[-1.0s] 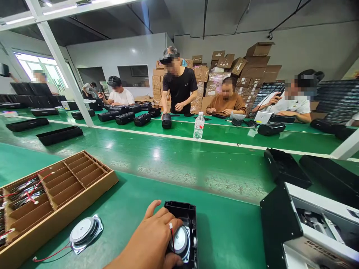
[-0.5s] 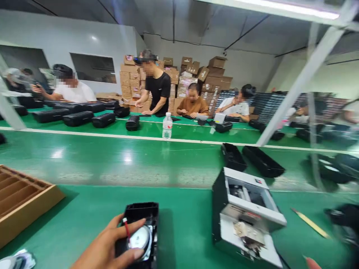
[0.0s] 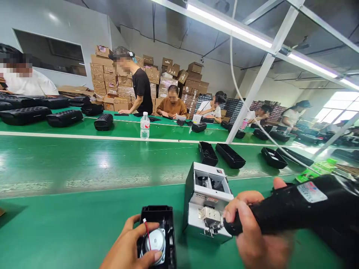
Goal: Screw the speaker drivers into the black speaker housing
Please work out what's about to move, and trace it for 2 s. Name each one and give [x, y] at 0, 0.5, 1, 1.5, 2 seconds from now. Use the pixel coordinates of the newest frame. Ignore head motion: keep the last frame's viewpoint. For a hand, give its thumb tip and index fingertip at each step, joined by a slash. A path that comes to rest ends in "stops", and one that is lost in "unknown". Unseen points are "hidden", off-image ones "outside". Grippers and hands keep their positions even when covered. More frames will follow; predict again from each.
black electric screwdriver: [292, 208] [230, 194] [211, 186] [204, 186] [194, 190]
left hand: [151, 253]/[157, 229] [155, 257]/[162, 229] [159, 251]/[164, 228] stops
right hand: [241, 197]/[283, 178] [210, 192]/[214, 197] [186, 190]/[199, 176] [182, 193]/[184, 195] [172, 201]/[180, 187]

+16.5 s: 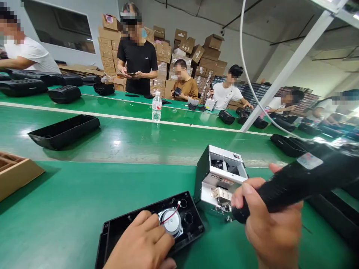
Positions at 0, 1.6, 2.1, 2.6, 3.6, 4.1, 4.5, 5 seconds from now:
black electric screwdriver: [292, 185] hidden hidden hidden [268, 243] [240, 215] [237, 213] [242, 217]
black speaker housing: [150, 235] [152, 237] [151, 235] [152, 225] [155, 232] [153, 235] stops
left hand: [171, 251]/[166, 249] [179, 244]/[175, 242] [179, 241]/[176, 240] [171, 238]/[169, 237] outside/[179, 220] outside/[176, 217] outside/[176, 216] [170, 265]/[177, 219]

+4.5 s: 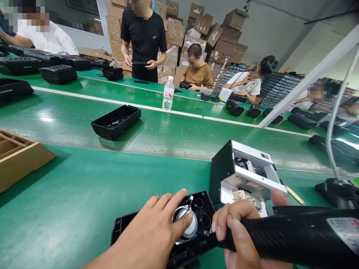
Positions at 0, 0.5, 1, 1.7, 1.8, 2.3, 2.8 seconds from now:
black electric screwdriver: [292, 238] [305, 248] [303, 253] [290, 240] [287, 240] [296, 238] [293, 235]
left hand: outside/[191, 216] [185, 268]/[192, 219] [176, 250]/[201, 215] [171, 234]/[194, 212] [172, 238]/[194, 215] [172, 235]/[193, 214] [170, 234]/[192, 215]
right hand: [234, 208]/[278, 188] [233, 222]/[259, 207] [237, 223]/[273, 203] [296, 216]/[255, 193] [303, 224]/[254, 196] [321, 217]/[270, 227] [346, 224]/[271, 190]

